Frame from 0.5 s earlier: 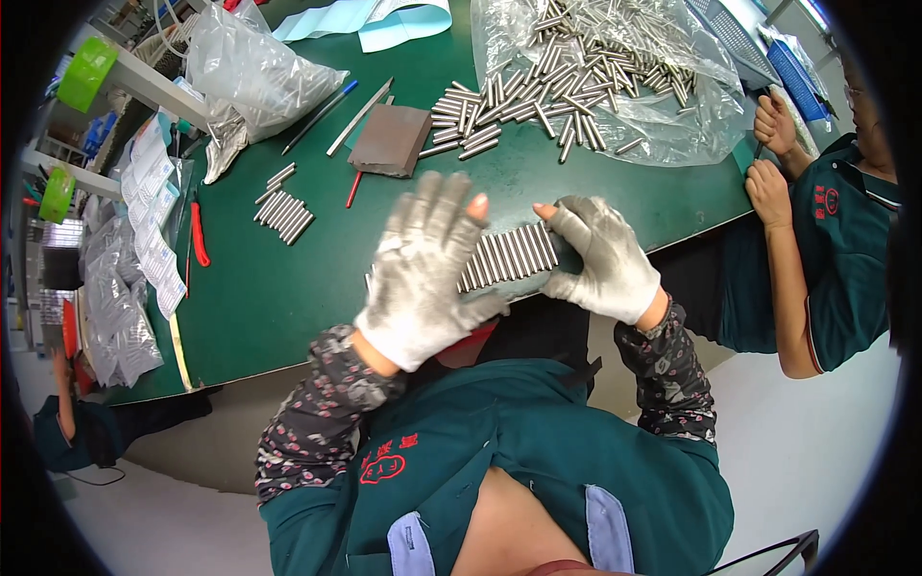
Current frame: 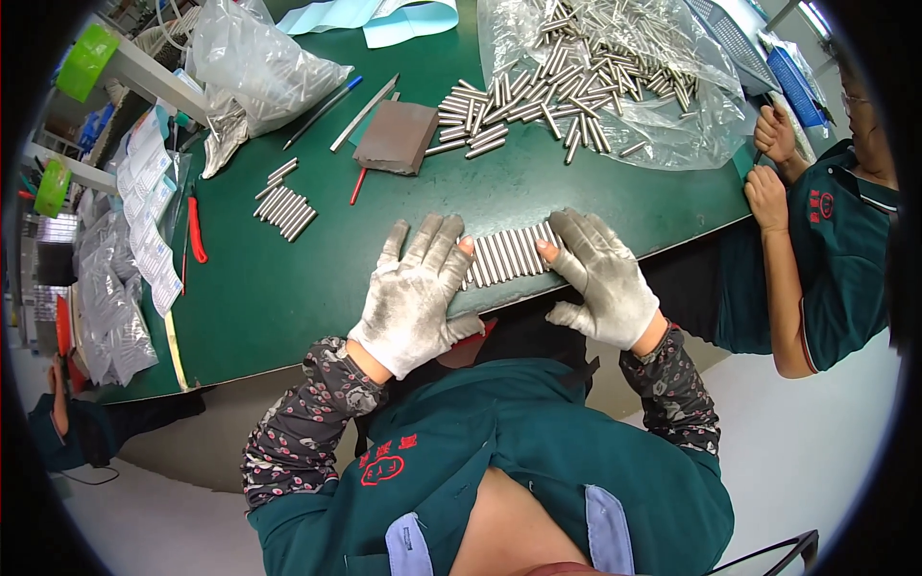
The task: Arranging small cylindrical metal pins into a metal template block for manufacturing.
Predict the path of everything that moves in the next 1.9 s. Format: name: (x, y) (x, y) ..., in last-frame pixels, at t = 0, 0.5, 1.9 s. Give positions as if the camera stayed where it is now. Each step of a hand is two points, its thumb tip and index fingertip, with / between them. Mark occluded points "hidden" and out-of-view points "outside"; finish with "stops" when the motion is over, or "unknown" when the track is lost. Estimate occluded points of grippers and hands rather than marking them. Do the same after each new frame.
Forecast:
left hand: (467, 328)/(469, 234) (465, 299)/(473, 221) (465, 320)/(455, 227)
right hand: (544, 321)/(542, 240) (542, 309)/(551, 231) (547, 296)/(554, 221)

